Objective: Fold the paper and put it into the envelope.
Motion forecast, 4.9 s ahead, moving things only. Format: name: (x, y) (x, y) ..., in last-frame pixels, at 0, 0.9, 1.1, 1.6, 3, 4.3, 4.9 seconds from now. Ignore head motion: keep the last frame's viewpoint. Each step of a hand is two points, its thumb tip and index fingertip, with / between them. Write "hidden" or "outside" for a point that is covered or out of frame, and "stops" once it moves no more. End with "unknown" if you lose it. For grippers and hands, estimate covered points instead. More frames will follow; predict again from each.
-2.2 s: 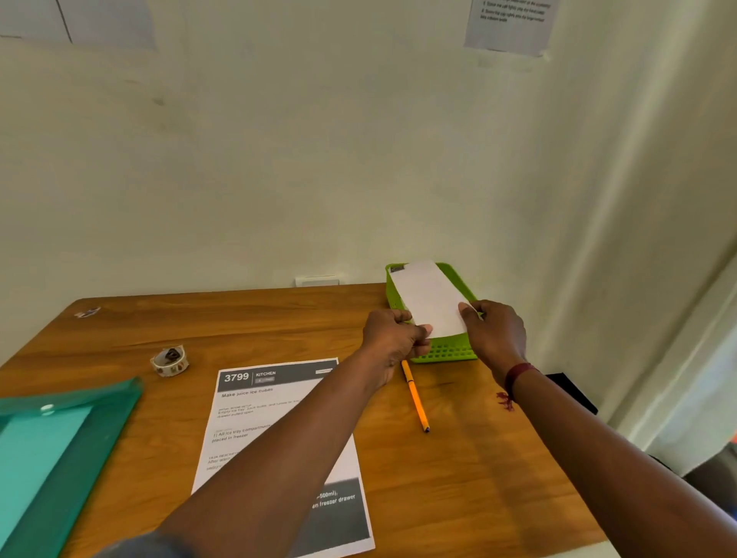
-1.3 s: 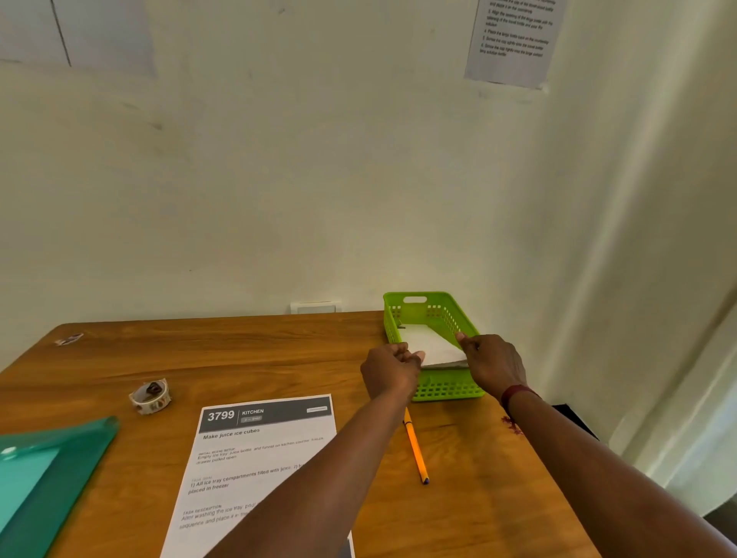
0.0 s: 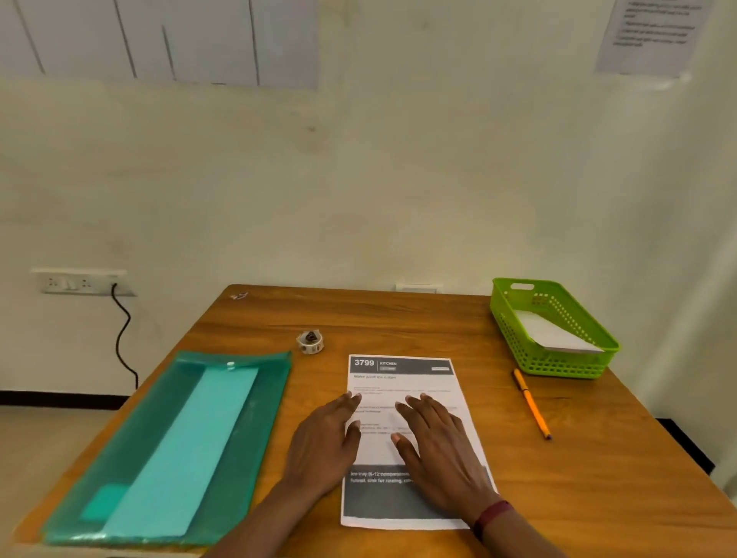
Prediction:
printed paper sheet: (405, 428) (405, 428) (405, 428) (405, 428) (413, 434) (413, 451) (415, 449)
left hand: (357, 419)/(356, 387) (369, 439)/(363, 405) (369, 439)/(363, 409) (384, 374)/(361, 347) (357, 381)/(361, 367) (397, 417)/(388, 384) (391, 412)/(376, 376)
right hand: (395, 433)/(396, 400) (382, 444)/(390, 412) (382, 444)/(390, 413) (382, 443)/(390, 412) (389, 437)/(390, 411) (411, 417)/(412, 388) (411, 420)/(423, 384)

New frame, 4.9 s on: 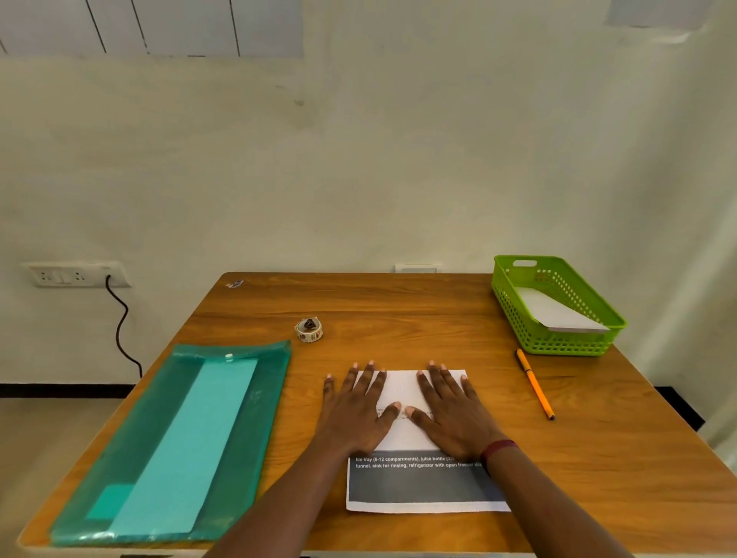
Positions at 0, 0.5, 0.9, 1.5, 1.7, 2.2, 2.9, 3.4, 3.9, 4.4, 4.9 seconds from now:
printed paper sheet: (418, 435) (417, 435) (418, 435) (417, 434) (414, 436) (404, 424) (404, 425) (400, 425) (401, 425) stops
left hand: (393, 399)/(377, 362) (381, 395)/(364, 361) (386, 395)/(367, 358) (388, 399)/(373, 353) (386, 398)/(372, 350) (353, 383)/(359, 370) (364, 409)/(368, 389) (380, 412)/(372, 379) (385, 408)/(372, 373) (388, 410)/(365, 373) (389, 418)/(372, 374)
right hand: (413, 407)/(425, 368) (422, 404)/(436, 366) (421, 403)/(436, 366) (434, 391)/(437, 362) (443, 389)/(444, 354) (449, 385)/(437, 365) (435, 411)/(434, 379) (409, 420)/(423, 378) (393, 418)/(398, 381) (417, 412)/(423, 377) (416, 415)/(415, 368)

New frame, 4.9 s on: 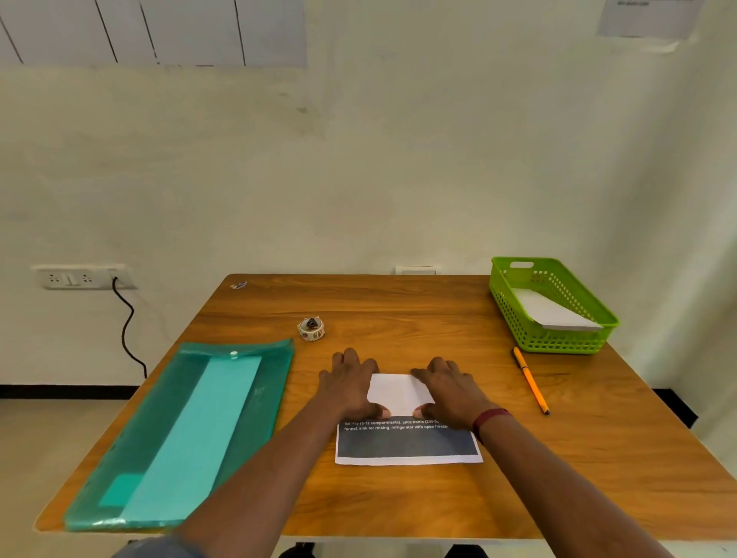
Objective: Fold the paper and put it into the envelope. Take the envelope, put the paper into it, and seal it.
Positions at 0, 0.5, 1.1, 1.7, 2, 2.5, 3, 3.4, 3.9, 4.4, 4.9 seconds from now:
printed paper sheet: (405, 416) (402, 410) (398, 407) (397, 408) (394, 409) (393, 409) (397, 410) (441, 405) stops
left hand: (388, 413)/(373, 371) (379, 396)/(369, 373) (372, 417)/(373, 386) (391, 429)/(390, 387) (387, 426)/(378, 384) (386, 424)/(370, 381) (343, 397)/(328, 356) (201, 397)/(187, 365) (176, 402)/(158, 385) (170, 400)/(153, 382) (170, 399)/(156, 380)
right hand: (415, 410)/(414, 365) (421, 396)/(419, 375) (418, 415)/(412, 383) (392, 429)/(397, 386) (393, 426)/(402, 383) (395, 423)/(408, 381) (395, 424)/(407, 382) (280, 436)/(284, 400) (217, 402)/(229, 373) (242, 342)/(237, 343) (247, 342)/(239, 352)

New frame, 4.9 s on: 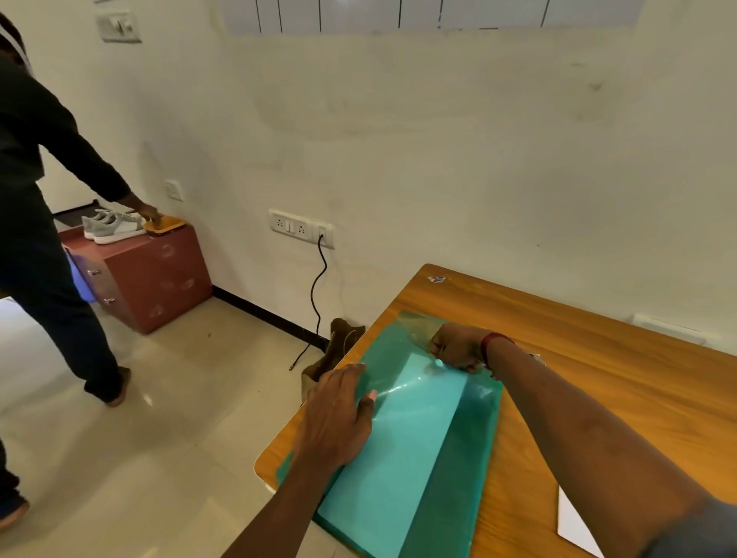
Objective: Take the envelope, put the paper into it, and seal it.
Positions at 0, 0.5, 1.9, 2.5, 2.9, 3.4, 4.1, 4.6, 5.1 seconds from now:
white envelope: (397, 449) (421, 396) (502, 414) (606, 533) outside (639, 547) (633, 529) (646, 520) (616, 520)
left hand: (373, 392)/(363, 363) (374, 395)/(363, 363) (353, 380)/(347, 343) (506, 445)/(480, 387) outside outside/(648, 544) (615, 524)/(625, 492) outside/(682, 509) outside/(666, 507)
right hand: (451, 355)/(440, 363) (454, 324)/(441, 319) (600, 402)/(603, 396) (689, 547)/(697, 542) outside outside outside outside outside

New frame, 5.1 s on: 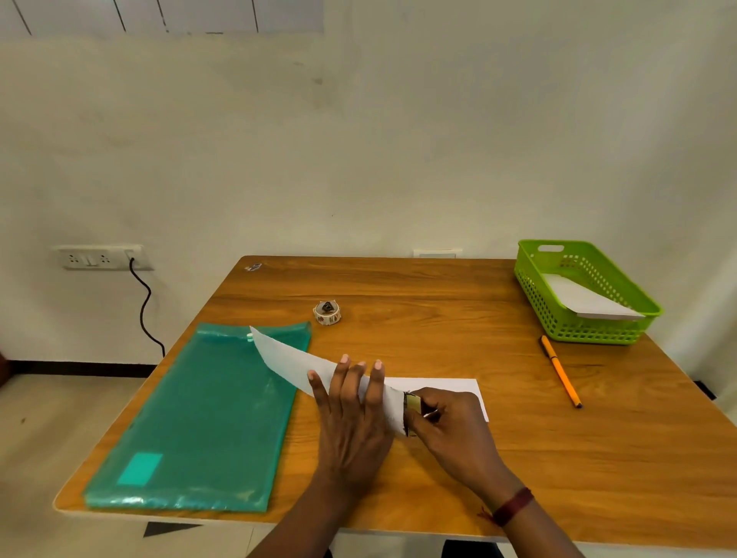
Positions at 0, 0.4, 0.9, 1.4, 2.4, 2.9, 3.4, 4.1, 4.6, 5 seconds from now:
printed paper sheet: (432, 385) (432, 385) (432, 385) (432, 385) (412, 399) (430, 387) (420, 386) (463, 376) (465, 381) (471, 386)
white envelope: (336, 381) (348, 388) (367, 379) (367, 375) (319, 377) (314, 374) (309, 373) (311, 375) (318, 375) (324, 378)
left hand: (390, 408)/(375, 361) (378, 416)/(374, 352) (392, 418)/(395, 346) (360, 410)/(363, 339) (339, 394)/(320, 346) (336, 393)/(317, 346) (332, 390)/(311, 345) (336, 394)/(315, 347) (340, 402)/(323, 345) (350, 407)/(331, 344)
right hand: (402, 409)/(400, 415) (433, 389)/(423, 374) (434, 395)/(431, 386) (449, 377)/(442, 374) (436, 396)/(442, 372) (442, 392)/(447, 366) (426, 398)/(443, 364) (492, 375)/(498, 364) (500, 371)/(494, 362) (497, 365)/(489, 358)

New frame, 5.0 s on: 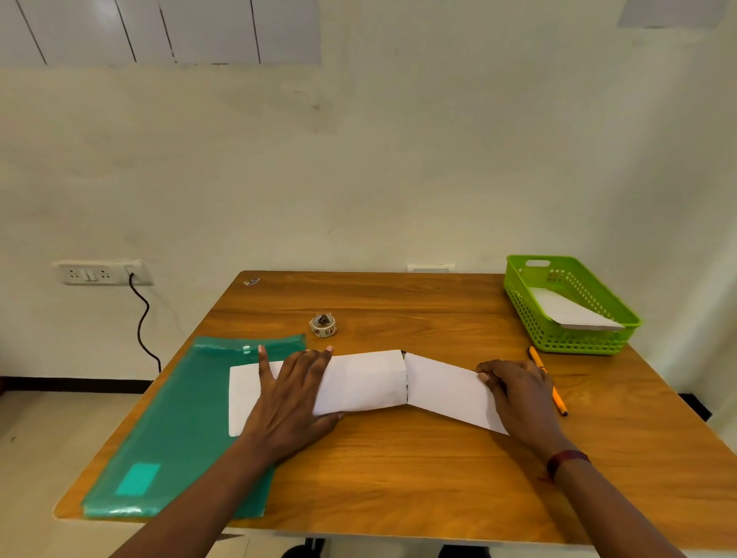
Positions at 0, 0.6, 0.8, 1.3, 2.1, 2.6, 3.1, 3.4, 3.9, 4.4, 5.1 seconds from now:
printed paper sheet: (458, 392) (446, 401) (444, 404) (452, 384) (465, 395) hidden hidden hidden hidden hidden hidden
white envelope: (320, 388) (333, 401) (341, 402) (339, 394) (365, 397) (379, 392) (393, 361) (403, 335) (403, 345) (421, 362) (427, 356)
left hand: (345, 416)/(327, 355) (357, 434)/(344, 362) (363, 435)/(349, 361) (366, 425)/(346, 355) (389, 431)/(371, 357) (404, 425)/(383, 351) (428, 392)/(388, 322) (431, 344)/(373, 298) (401, 278)/(398, 270) (404, 287)/(411, 273) (405, 279)/(416, 282)
right hand: (486, 375)/(478, 368) (455, 374)/(447, 371) (451, 372)/(439, 363) (495, 391)/(509, 376) (472, 404)/(476, 387) (474, 391)/(459, 380) (470, 350)/(484, 316) (456, 294)/(495, 244) (446, 281)/(432, 255) (437, 270)/(442, 255) (458, 273)/(456, 250)

